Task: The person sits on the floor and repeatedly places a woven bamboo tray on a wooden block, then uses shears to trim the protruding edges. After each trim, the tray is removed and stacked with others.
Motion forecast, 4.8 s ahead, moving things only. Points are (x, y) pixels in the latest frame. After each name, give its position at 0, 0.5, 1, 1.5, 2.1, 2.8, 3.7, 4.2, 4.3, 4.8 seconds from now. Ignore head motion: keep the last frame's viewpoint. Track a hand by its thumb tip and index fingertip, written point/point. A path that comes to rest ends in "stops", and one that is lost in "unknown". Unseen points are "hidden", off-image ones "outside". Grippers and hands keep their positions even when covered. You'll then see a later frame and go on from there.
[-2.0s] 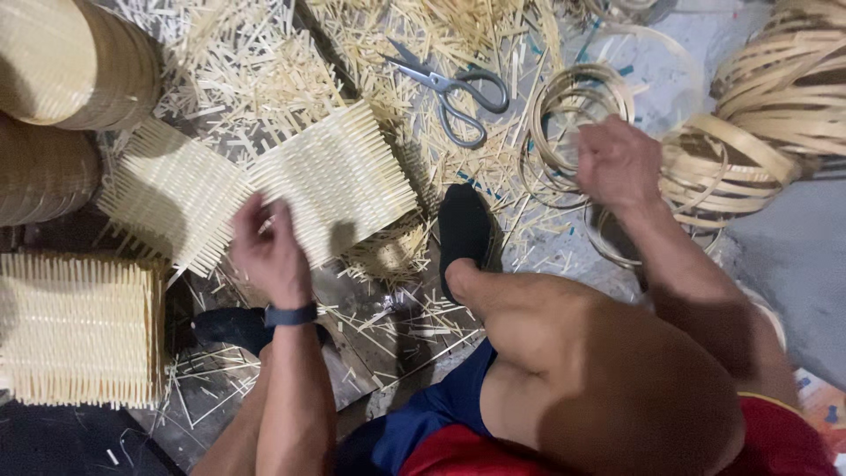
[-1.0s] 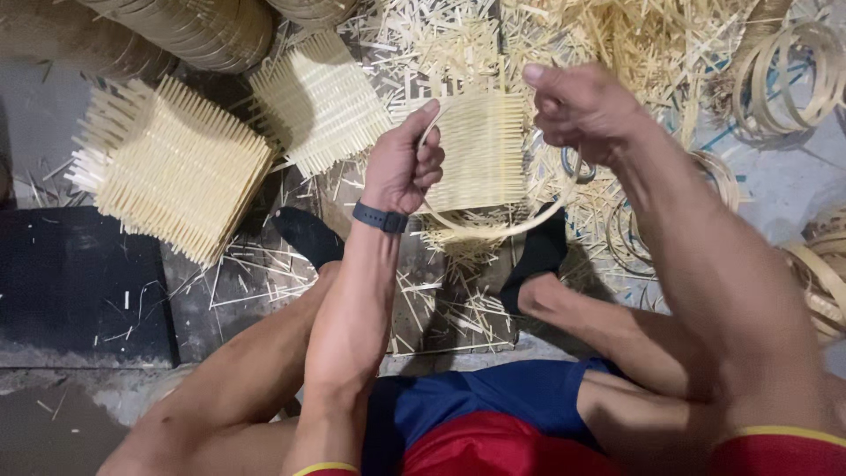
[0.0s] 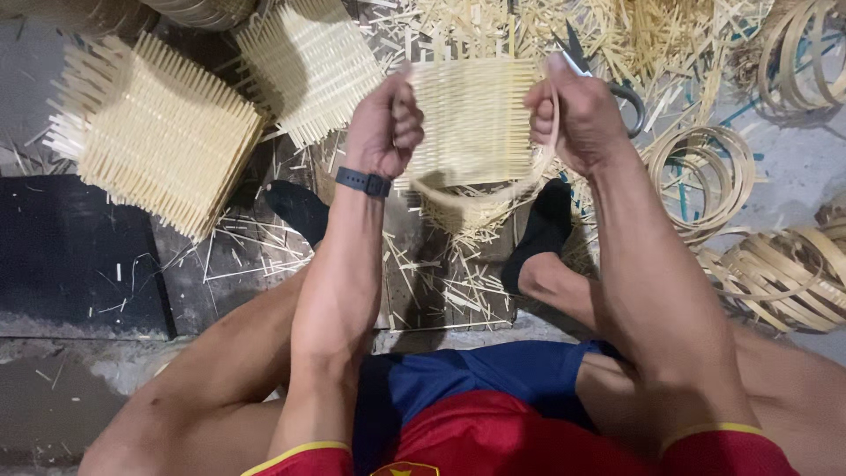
large metal shears: (590, 77) (590, 77) (590, 77) (590, 77) (590, 77) (590, 77) (580, 105) (569, 146) (552, 136) (534, 122)
round wooden block: hidden hidden hidden hidden hidden hidden (468, 118) (474, 129) (478, 128) (476, 136)
woven bamboo mat / tray: (473, 119) (473, 119) (473, 119) (473, 119) (489, 99) (471, 138) (476, 118) (482, 123) (486, 122) (483, 130)
thin bamboo hoop: (478, 132) (453, 133) (456, 131) (460, 139) (478, 120) (469, 143) hidden hidden hidden hidden
left hand: (401, 64)/(396, 99) (400, 140)/(392, 127) (407, 140)/(397, 132) (409, 146)/(401, 143) (462, 68)/(462, 63) (460, 82)/(453, 96) (496, 142)/(444, 91) (489, 175)/(491, 96) (505, 165)/(476, 92) (488, 179)/(484, 109)
right hand: (553, 60)/(533, 102) (505, 123)/(509, 115) (509, 116)/(510, 115) (512, 129)/(514, 126) (435, 190)/(438, 129) (492, 80)/(492, 100) (575, 148)/(604, 119) (567, 166)/(591, 155) (552, 163)/(579, 138) (553, 136)/(575, 121)

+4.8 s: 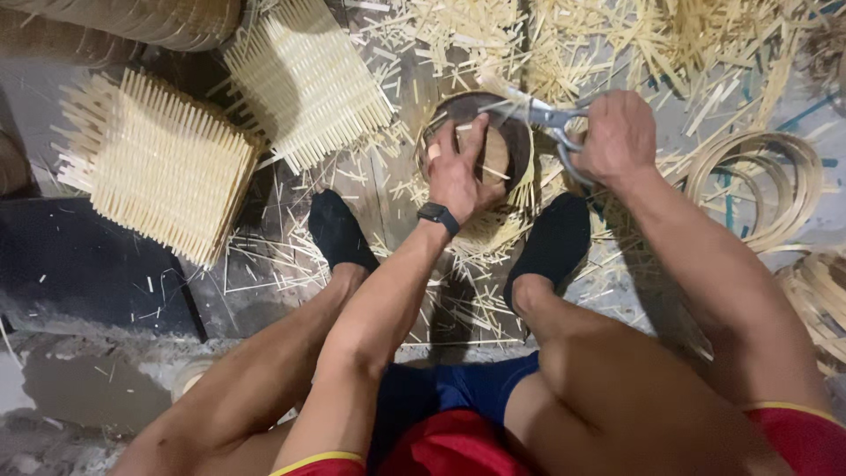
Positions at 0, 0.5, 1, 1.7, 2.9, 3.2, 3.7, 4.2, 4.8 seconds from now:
large metal shears: (553, 120) (565, 112) (569, 110) (564, 111) (567, 120) (559, 115) (559, 120) (567, 126) (638, 88)
round wooden block: (478, 145) (479, 145) (483, 143) (481, 145) (479, 150) (484, 152) (481, 153) (481, 147) (489, 167)
woven bamboo mat / tray: (478, 148) (479, 148) (483, 145) (481, 146) (479, 151) (484, 151) (481, 152) (481, 147) (490, 162)
left hand: (495, 190)/(485, 116) (486, 195)/(491, 120) (484, 194)/(490, 111) (497, 189)/(475, 109) (507, 186)/(471, 112) (508, 193)/(484, 116) (501, 197)/(496, 120) (507, 191)/(491, 115) (500, 110)/(492, 101)
right hand: (577, 133)/(606, 115) (590, 138)/(610, 140) (591, 125)/(611, 128) (583, 135)/(608, 129) (588, 138)/(611, 132) (586, 137)/(606, 133) (584, 138)/(608, 138) (591, 154)/(607, 156) (536, 151)/(544, 148)

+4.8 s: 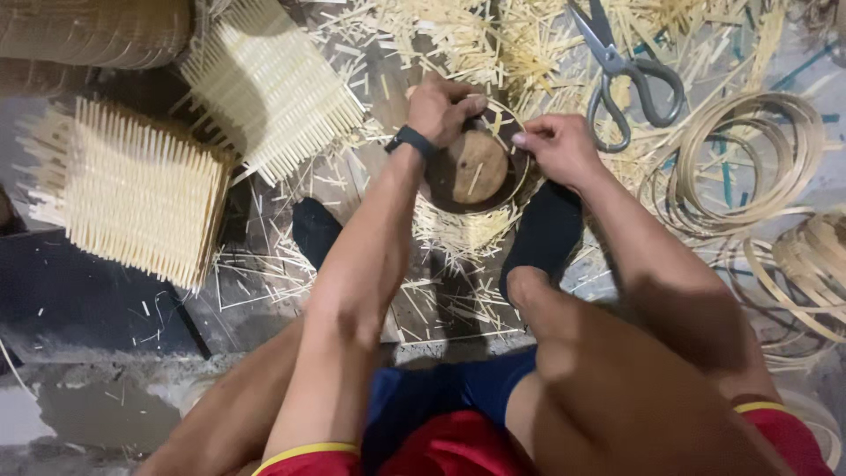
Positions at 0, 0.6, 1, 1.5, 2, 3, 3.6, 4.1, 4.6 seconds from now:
round wooden block: (472, 161) (469, 156) (472, 149) (465, 144) (473, 156) (618, 104) (615, 103) (571, 102) (451, 133)
woven bamboo mat / tray: (472, 156) (469, 155) (471, 154) (464, 147) (454, 156) (445, 98) outside outside outside
woven bamboo mat / tray: (270, 90) (270, 90) (270, 90) (270, 90) (270, 90) (270, 90) (270, 90) (270, 90) (261, 67)
left hand: (477, 102)/(469, 93) (418, 139)/(414, 133) (416, 140)/(415, 141) (438, 180)/(442, 173) (434, 175)/(430, 152) (461, 177)/(470, 143) outside (420, 62)/(404, 44) (340, 140)/(324, 99)
right hand: (519, 141)/(527, 136) (522, 163)/(522, 158) (529, 156)/(525, 156) (507, 171)/(506, 178) (475, 200)/(509, 111) (593, 124)/(653, 65) (587, 118)/(651, 61) (579, 102)/(591, 73) (490, 122)/(488, 122)

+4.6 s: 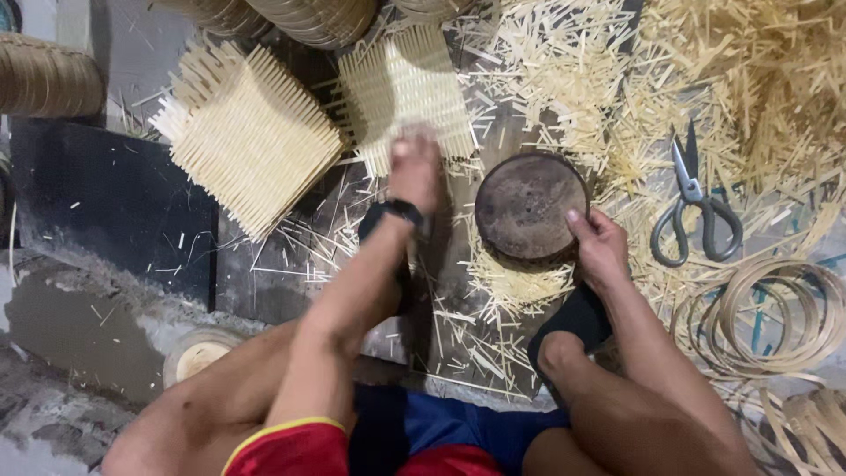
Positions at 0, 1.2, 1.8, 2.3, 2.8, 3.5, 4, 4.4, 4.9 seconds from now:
woven bamboo mat / tray: (407, 95) (535, 216) (548, 217) (552, 228) stops
thin bamboo hoop: hidden hidden hidden hidden (770, 334) outside (705, 332) (618, 350) (601, 227)
left hand: (430, 175)/(433, 137) (475, 212)/(465, 201) (517, 266)/(499, 272) (498, 270)/(499, 269) (534, 311)/(536, 311) (674, 278)/(675, 267) (646, 226)/(669, 232) (604, 179)/(590, 246) (495, 160)/(523, 173)
right hand: (571, 212)/(566, 211) (577, 236)/(584, 231) (577, 236)/(583, 233) (583, 241)/(595, 237) (745, 300)/(749, 303) (826, 381)/(845, 384) (724, 333)/(764, 318) (611, 265)/(615, 267) (799, 216)/(716, 205)

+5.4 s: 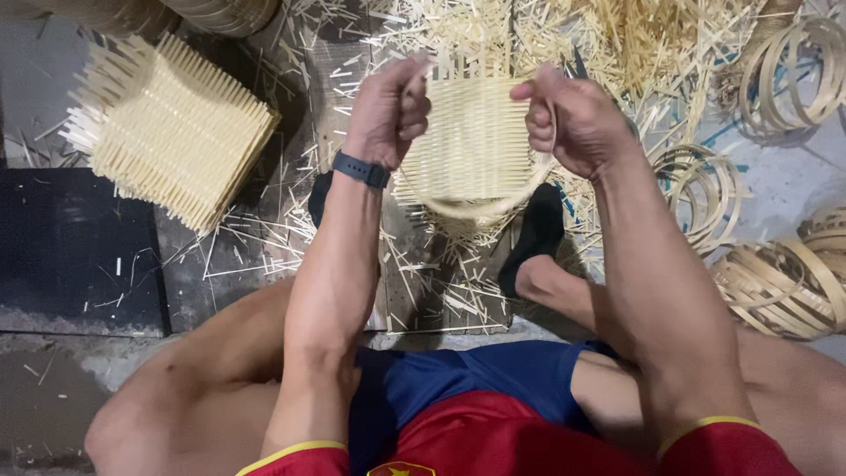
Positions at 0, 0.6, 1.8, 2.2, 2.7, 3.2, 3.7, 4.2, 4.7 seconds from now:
large metal shears: (582, 69) (582, 69) (582, 69) (582, 69) (582, 69) (582, 69) (582, 69) (611, 131) (608, 130)
woven bamboo mat / tray: (468, 140) (468, 140) (468, 140) (476, 123) (475, 133) (457, 164) (464, 144) (460, 160) (467, 153)
thin bamboo hoop: (478, 145) (455, 150) (454, 158) (462, 147) (463, 154) (457, 162) (461, 147) hidden hidden
left hand: (417, 54)/(406, 77) (404, 147)/(398, 140) (403, 151)/(398, 146) (453, 110)/(453, 99) (451, 114)/(450, 112) (452, 105)/(448, 112) (463, 129)/(453, 97) (445, 186)/(437, 167) (483, 179)/(469, 117)
right hand: (546, 77)/(525, 105) (503, 138)/(505, 132) (502, 150)/(508, 146) (429, 212)/(432, 156) (439, 199)/(432, 168) (471, 105)/(477, 123) (584, 90)/(589, 96) (584, 179)/(605, 162) (560, 182)/(566, 189)

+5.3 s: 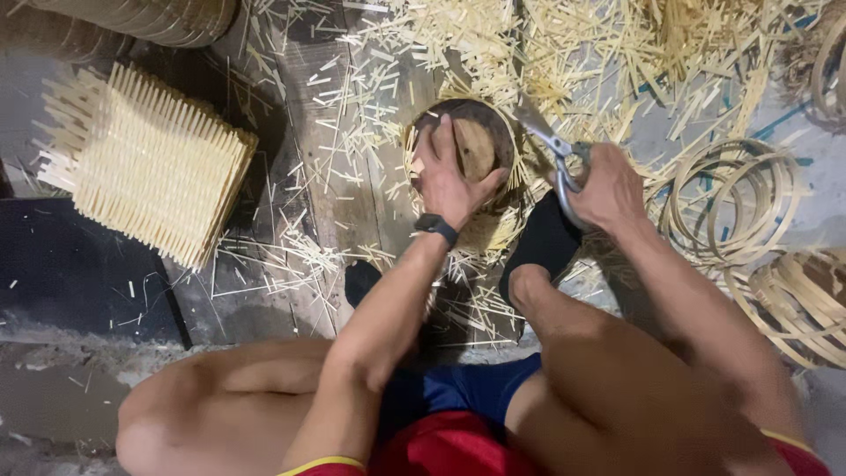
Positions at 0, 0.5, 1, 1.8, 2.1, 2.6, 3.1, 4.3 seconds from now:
large metal shears: (560, 151) (555, 131) (541, 125) (538, 118) (543, 119) (541, 121) (549, 127) (644, 103)
round wooden block: (465, 151) (469, 151) (474, 151) (476, 152) (472, 151) (476, 151) (471, 153) (483, 177)
woven bamboo mat / tray: (465, 153) (469, 154) (474, 151) (475, 152) (472, 151) (476, 151) (471, 153) (485, 174)
left hand: (495, 181)/(448, 117) (485, 195)/(477, 118) (495, 186)/(467, 116) (480, 203)/(485, 125) (493, 185)/(456, 118) (488, 191)/(468, 121) (494, 182)/(465, 117) (478, 122)/(471, 111)
right hand: (548, 177)/(584, 171) (569, 152)/(593, 131) (565, 153)/(592, 135) (568, 130)/(586, 122) (563, 139)/(588, 114) (567, 141)/(589, 129) (571, 146)/(591, 134) (543, 163)/(547, 156)

